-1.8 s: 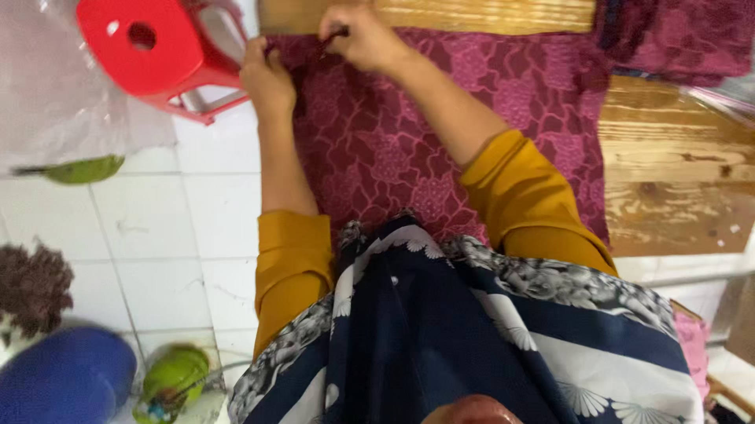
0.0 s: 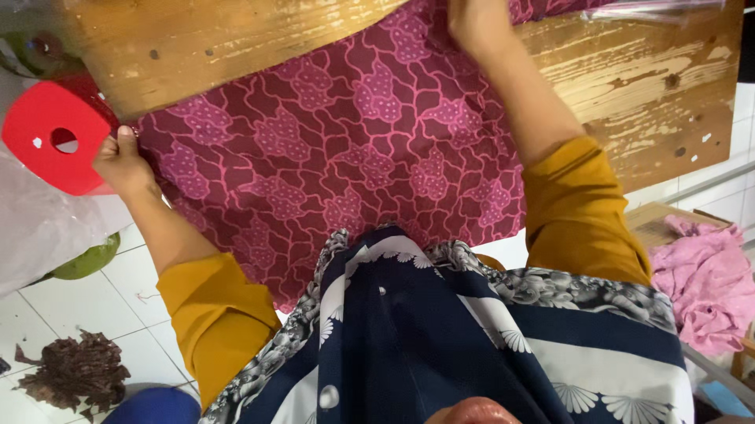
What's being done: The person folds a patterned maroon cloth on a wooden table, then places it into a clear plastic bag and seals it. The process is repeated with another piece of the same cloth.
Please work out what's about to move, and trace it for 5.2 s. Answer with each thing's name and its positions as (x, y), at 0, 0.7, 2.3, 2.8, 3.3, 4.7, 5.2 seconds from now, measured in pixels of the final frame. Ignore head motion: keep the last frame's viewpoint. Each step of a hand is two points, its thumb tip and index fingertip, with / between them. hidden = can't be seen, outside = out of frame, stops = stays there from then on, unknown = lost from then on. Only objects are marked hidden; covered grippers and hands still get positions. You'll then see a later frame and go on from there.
patterned maroon cloth: (342, 153) (338, 153) (270, 151) (283, 116) (272, 127) (220, 184) (235, 186)
left hand: (127, 129)/(131, 151) (141, 132)/(144, 153) outside unknown

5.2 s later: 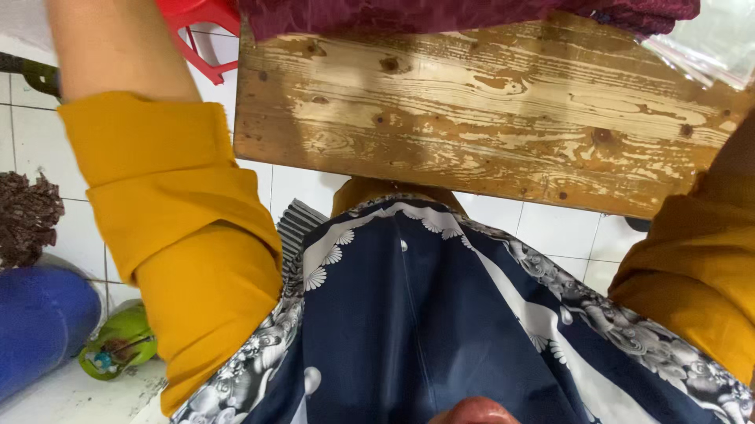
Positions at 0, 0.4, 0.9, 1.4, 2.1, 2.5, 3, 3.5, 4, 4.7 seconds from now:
patterned maroon cloth: (392, 35) (400, 44) (392, 65) (405, 82) (403, 72) (403, 69) (424, 71) (423, 65) (423, 64) (392, 61)

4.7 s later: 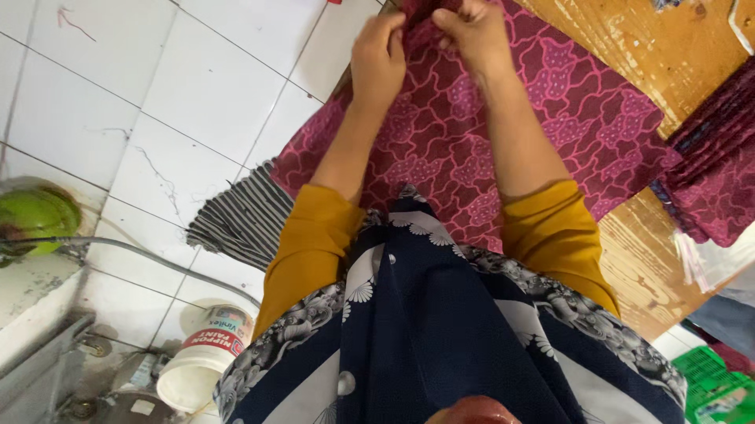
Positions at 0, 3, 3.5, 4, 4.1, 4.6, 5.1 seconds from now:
patterned maroon cloth: (472, 130) (499, 147) (499, 138) (523, 162) (523, 162) (461, 148) (462, 150)
left hand: (401, 29)/(402, 17) outside outside (406, 20)/outside (368, 82)/(340, 36) (316, 140)/(331, 125) (320, 129)/(323, 119)
right hand: (437, 11)/(439, 13) (646, 139)/(655, 127) unknown

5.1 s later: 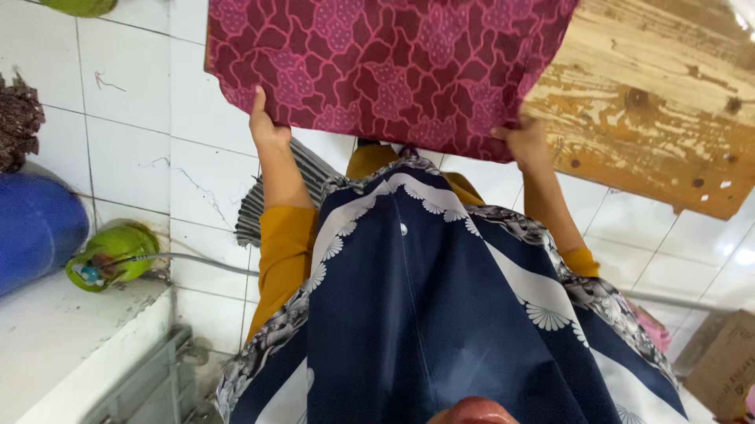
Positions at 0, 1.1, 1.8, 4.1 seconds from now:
patterned maroon cloth: (383, 53) outside outside outside
left hand: (258, 89)/(263, 81) outside (348, 56)/(347, 66) outside
right hand: (498, 128)/(501, 114) outside outside unknown

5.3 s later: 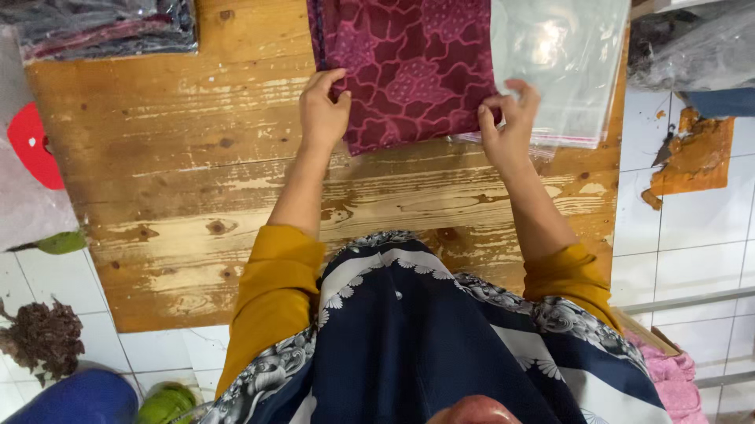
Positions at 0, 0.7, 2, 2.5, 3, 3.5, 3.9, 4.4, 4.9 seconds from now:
patterned maroon cloth: (413, 65) (431, 130) stops
clear plastic bag: hidden hidden (540, 89) (515, 191) (511, 196) (375, 195) (270, 202) (283, 219) (272, 207)
clear plastic bag: hidden hidden hidden (553, 189) (577, 221) (700, 172) (538, 114) (522, 192) (522, 192)
left hand: (350, 91)/(343, 69) (325, 81)/(291, 51) (433, 129)/(437, 121) (478, 171)/(459, 146) (456, 196)/(449, 192) (314, 240)/(311, 229) (258, 274)/(265, 259) (267, 268)/(248, 274) (315, 245)/(318, 240)
right hand: (482, 105)/(486, 97) (533, 86)/(546, 83) (570, 94)/(575, 99) (570, 204)/(566, 211) (519, 203)/(536, 190) (720, 144)/(707, 144) (553, 82)/(553, 74) (391, 194)/(394, 171) (363, 205)/(367, 204)

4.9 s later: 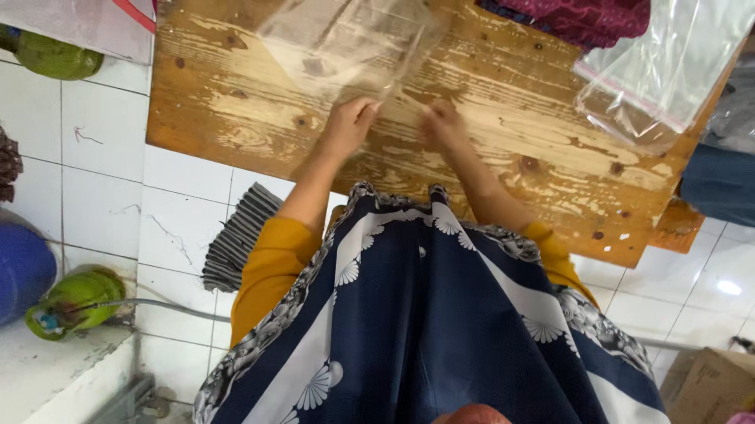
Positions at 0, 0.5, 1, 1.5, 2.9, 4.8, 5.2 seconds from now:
clear plastic bag: (352, 41) (362, 20) (312, 25) (295, 42) (332, 78) (386, 35) (404, 54)
stack of clear plastic bags: (684, 53) (684, 53) (684, 53) (684, 53) (657, 71) outside (735, 64)
left hand: (375, 106)/(376, 106) (336, 52)/(339, 59) (276, 52)/(279, 54) (280, 36)/outside (267, 119)/(279, 120) (433, 19)/(438, 4) (307, 36)/(302, 11)
right hand: (427, 97)/(429, 100) (374, 71)/(375, 64) (308, 34)/(312, 39) (326, 41)/(316, 49) (689, 91)/(718, 83) (740, 35)/(737, 39) (625, 52)/(653, 32)

